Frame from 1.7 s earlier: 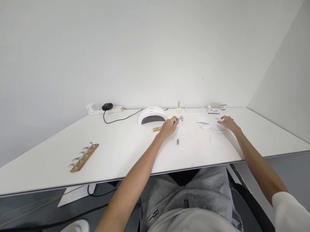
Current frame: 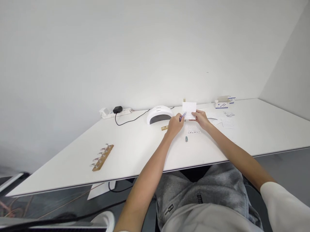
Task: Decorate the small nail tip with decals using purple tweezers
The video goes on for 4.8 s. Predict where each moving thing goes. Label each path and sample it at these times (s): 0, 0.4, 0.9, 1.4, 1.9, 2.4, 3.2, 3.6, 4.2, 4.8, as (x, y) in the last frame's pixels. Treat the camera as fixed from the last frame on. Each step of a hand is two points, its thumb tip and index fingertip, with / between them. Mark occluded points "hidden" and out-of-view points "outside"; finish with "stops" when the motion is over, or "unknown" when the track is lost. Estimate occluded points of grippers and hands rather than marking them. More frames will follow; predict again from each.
white decal sheet with faint patterns: (189, 110) (188, 111) (189, 111) (224, 111) (224, 117) (221, 116) hidden hidden hidden hidden
white decal sheet with small colorful patterns: hidden hidden hidden (227, 126) (227, 126) (227, 124) (193, 114) (190, 116) stops
right hand: (191, 113)/(190, 111) (189, 112)/(189, 112) (192, 110)/(191, 110) (227, 109)/(227, 108) (226, 119)/(233, 116) (226, 123)/(231, 112) (194, 110)/(193, 111) (193, 114)/(192, 115) (190, 114)/(190, 117) (190, 115)/(190, 117)

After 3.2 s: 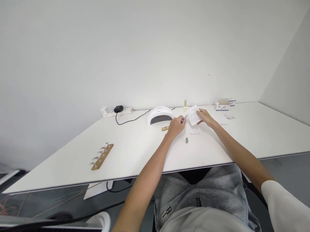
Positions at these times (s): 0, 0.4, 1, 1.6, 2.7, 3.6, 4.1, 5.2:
white decal sheet with small colorful patterns: (194, 115) (191, 118) (189, 118) (190, 119) (189, 119) (189, 120) (190, 119) (190, 117)
right hand: (195, 112)/(193, 113) (194, 116)/(193, 117) (191, 116)/(191, 118) (191, 117)/(191, 118) (190, 116)/(190, 119) (190, 117)/(190, 120) (191, 115)/(191, 117) (192, 114)/(190, 116)

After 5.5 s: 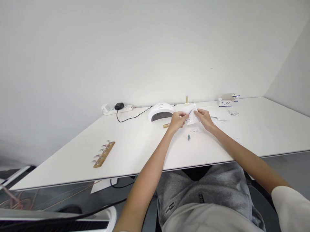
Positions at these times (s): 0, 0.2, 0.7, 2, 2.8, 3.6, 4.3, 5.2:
purple tweezers: (188, 113) (188, 113) (188, 113) (188, 113) (189, 114) (189, 114) (187, 113) (178, 120)

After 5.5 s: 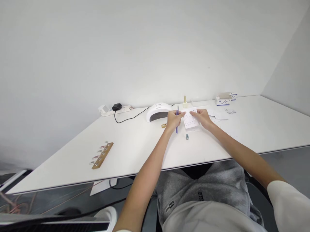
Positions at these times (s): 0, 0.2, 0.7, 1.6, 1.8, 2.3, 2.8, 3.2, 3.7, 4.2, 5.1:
purple tweezers: (177, 119) (178, 120) (178, 111) (186, 115) stops
left hand: (187, 111)/(181, 115) (184, 110)/(182, 115) (182, 111)/(183, 114) (188, 116)/(186, 118) (187, 116)/(186, 118) (187, 116)/(186, 118) (188, 116)/(186, 118) (188, 116)/(186, 118) (187, 116)/(186, 118) (188, 115)/(186, 118) (189, 112)/(187, 116)

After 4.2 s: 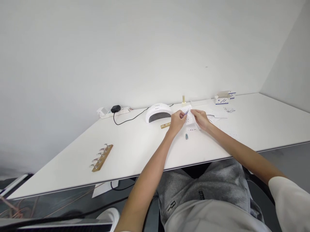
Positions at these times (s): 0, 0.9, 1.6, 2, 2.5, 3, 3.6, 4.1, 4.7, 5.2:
purple tweezers: (185, 113) (186, 113) (181, 114) (177, 112) (176, 111) (177, 111) (183, 114) (185, 116) stops
small grey-green nail tip: (186, 137) (186, 137) (186, 137) (186, 137) (187, 136) (188, 127) (195, 115) stops
white decal sheet with small colorful patterns: (189, 115) (189, 114) (198, 117) (200, 119) (204, 121) hidden hidden hidden hidden hidden
left hand: (187, 115)/(186, 117) (188, 112)/(186, 115) (184, 110)/(184, 113) (181, 110)/(180, 111) (180, 110)/(179, 111) (180, 110)/(179, 111) (187, 113)/(187, 115) (189, 115)/(189, 116) stops
right hand: (190, 110)/(189, 112) (191, 108)/(190, 109) (200, 112)/(200, 112) (196, 128)/(193, 124) (187, 140)/(186, 138) (188, 129)/(187, 127) (195, 116)/(196, 116) stops

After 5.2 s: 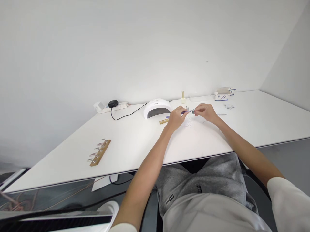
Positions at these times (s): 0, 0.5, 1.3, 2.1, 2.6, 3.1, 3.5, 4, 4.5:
purple tweezers: (185, 112) (185, 112) (185, 112) (186, 113) (183, 112) (179, 108) stops
left hand: (188, 112)/(188, 113) (188, 112)/(188, 113) (188, 111)/(188, 113) (188, 111)/(187, 113) (185, 110)/(185, 112) (179, 101)/(178, 102) (181, 100)/(177, 102) stops

